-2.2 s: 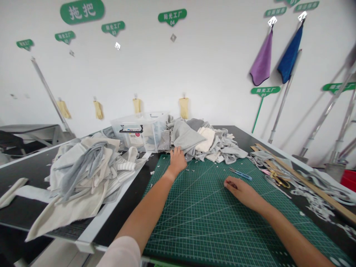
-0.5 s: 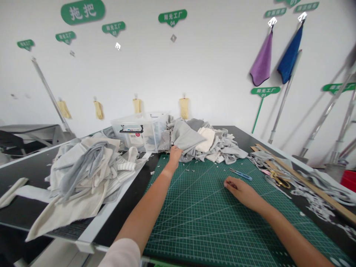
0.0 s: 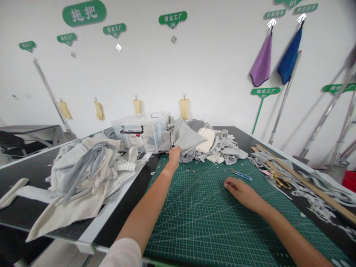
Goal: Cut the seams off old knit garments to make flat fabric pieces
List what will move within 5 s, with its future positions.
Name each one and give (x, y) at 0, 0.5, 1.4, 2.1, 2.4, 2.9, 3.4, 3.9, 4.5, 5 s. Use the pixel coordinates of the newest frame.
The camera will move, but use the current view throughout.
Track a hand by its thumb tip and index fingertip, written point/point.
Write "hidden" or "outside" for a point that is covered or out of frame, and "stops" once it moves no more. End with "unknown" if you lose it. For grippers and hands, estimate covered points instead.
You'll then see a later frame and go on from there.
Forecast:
left hand: (181, 152)/(181, 147) (184, 152)/(183, 151) (185, 154)/(183, 150) (186, 149)/(185, 149) (185, 148)/(185, 149) (189, 149)/(185, 147) (187, 146)/(185, 145) (188, 150)/(185, 152) (187, 155)/(183, 153) (188, 152)/(186, 154)

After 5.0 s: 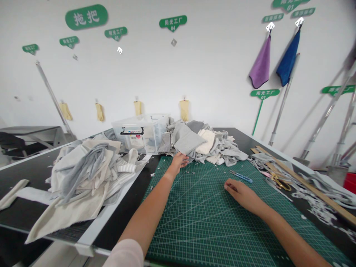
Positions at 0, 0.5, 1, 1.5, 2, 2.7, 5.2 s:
light grey knit fabric piece: (187, 139) (187, 139) (187, 139) (184, 135) (217, 187) (208, 204) (219, 206)
left hand: (188, 154)/(186, 155) (188, 149)/(187, 151) (187, 148)/(186, 150) (200, 139)/(197, 144) (265, 237)/(259, 235) (184, 174)/(184, 170) (177, 170)/(177, 169)

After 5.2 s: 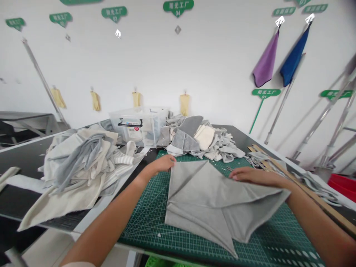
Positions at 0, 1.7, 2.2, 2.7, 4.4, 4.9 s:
light grey knit fabric piece: (217, 200) (197, 137) (194, 144) (203, 199) (207, 209) (201, 209)
left hand: (176, 164)/(176, 164) (141, 101)/(149, 92) (76, 41)/(90, 53) (164, 153)/(169, 149) (158, 153)/(160, 153) (157, 151)/(160, 153)

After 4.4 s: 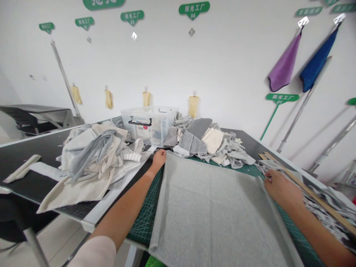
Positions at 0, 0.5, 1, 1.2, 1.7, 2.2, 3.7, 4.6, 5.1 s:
light grey knit fabric piece: (212, 215) (206, 214) (189, 210) (190, 212) (188, 204) (185, 210) (186, 215) stops
small blue thread snips: hidden hidden (247, 178) (248, 182) (182, 151) (173, 156) (174, 159) (173, 159) (178, 159)
left hand: (165, 153)/(167, 153) (164, 150)/(167, 153) (165, 151)/(167, 154) (164, 151)/(167, 154) (165, 151)/(168, 153) (171, 153)/(173, 156) (175, 157)/(177, 159) stops
right hand: (268, 177)/(265, 177) (255, 176)/(253, 177) (243, 183)/(248, 183) (245, 184)/(249, 185) (186, 154)/(187, 153) (183, 153)/(179, 161) (178, 159)/(178, 162) stops

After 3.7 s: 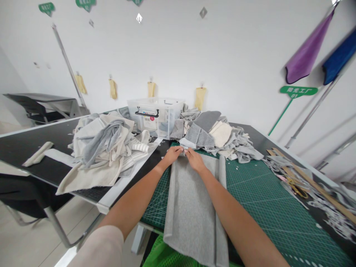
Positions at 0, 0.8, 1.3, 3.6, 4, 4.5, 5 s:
light grey knit fabric piece: (193, 204) (193, 203) (193, 203) (212, 202) (212, 209) (205, 209) (205, 208)
small blue thread snips: (186, 151) (186, 150) (191, 150) (273, 163) (244, 160) (198, 160) (199, 159)
left hand: (183, 149)/(185, 151) (184, 149)/(186, 151) (184, 148)/(186, 150) (183, 157)/(184, 155) (187, 163)/(190, 162) (188, 161)/(189, 159) (186, 154)/(188, 151)
right hand: (186, 151)/(186, 154) (187, 150)/(187, 155) (185, 150)/(186, 153) (268, 158)/(276, 170) (243, 162)/(241, 165) (200, 162)/(196, 159) (202, 161)/(199, 157)

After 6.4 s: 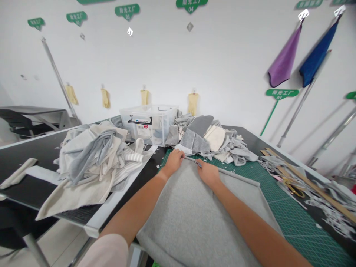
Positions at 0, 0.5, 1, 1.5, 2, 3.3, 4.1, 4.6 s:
left hand: (183, 158)/(185, 157) (183, 158)/(184, 156) (185, 154)/(185, 156) (193, 156)/(189, 164) (196, 161)/(194, 161) (195, 159)/(193, 161) (195, 161)/(192, 164) (196, 163)/(195, 166)

